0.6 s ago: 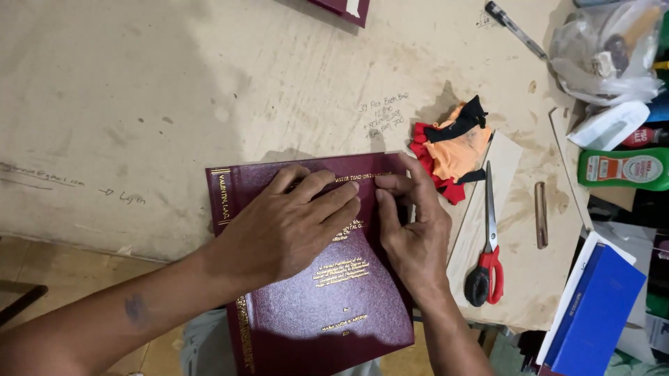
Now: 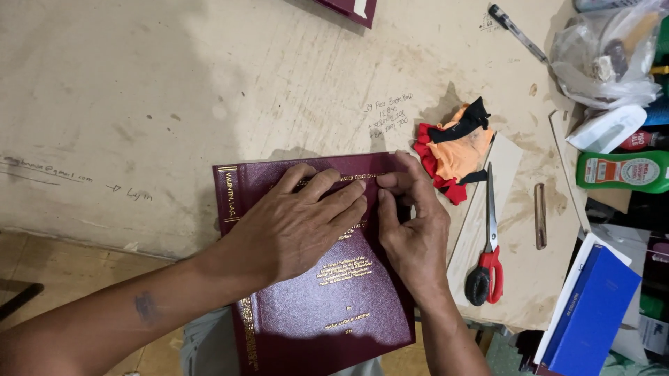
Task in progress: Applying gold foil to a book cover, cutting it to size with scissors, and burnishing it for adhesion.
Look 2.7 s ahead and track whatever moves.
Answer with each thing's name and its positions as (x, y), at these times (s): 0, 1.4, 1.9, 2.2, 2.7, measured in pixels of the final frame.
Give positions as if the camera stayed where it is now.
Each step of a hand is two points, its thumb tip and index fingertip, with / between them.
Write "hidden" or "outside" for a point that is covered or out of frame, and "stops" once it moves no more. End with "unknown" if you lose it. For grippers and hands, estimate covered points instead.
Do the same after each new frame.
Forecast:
left hand: (343, 223)/(360, 200) (334, 229)/(361, 199) (333, 228)/(361, 199) (333, 229)/(359, 199) (336, 228)/(347, 211)
right hand: (386, 193)/(399, 153) (382, 191)/(410, 160) (380, 182)/(401, 154) (388, 180)/(405, 158) (371, 182)/(396, 151)

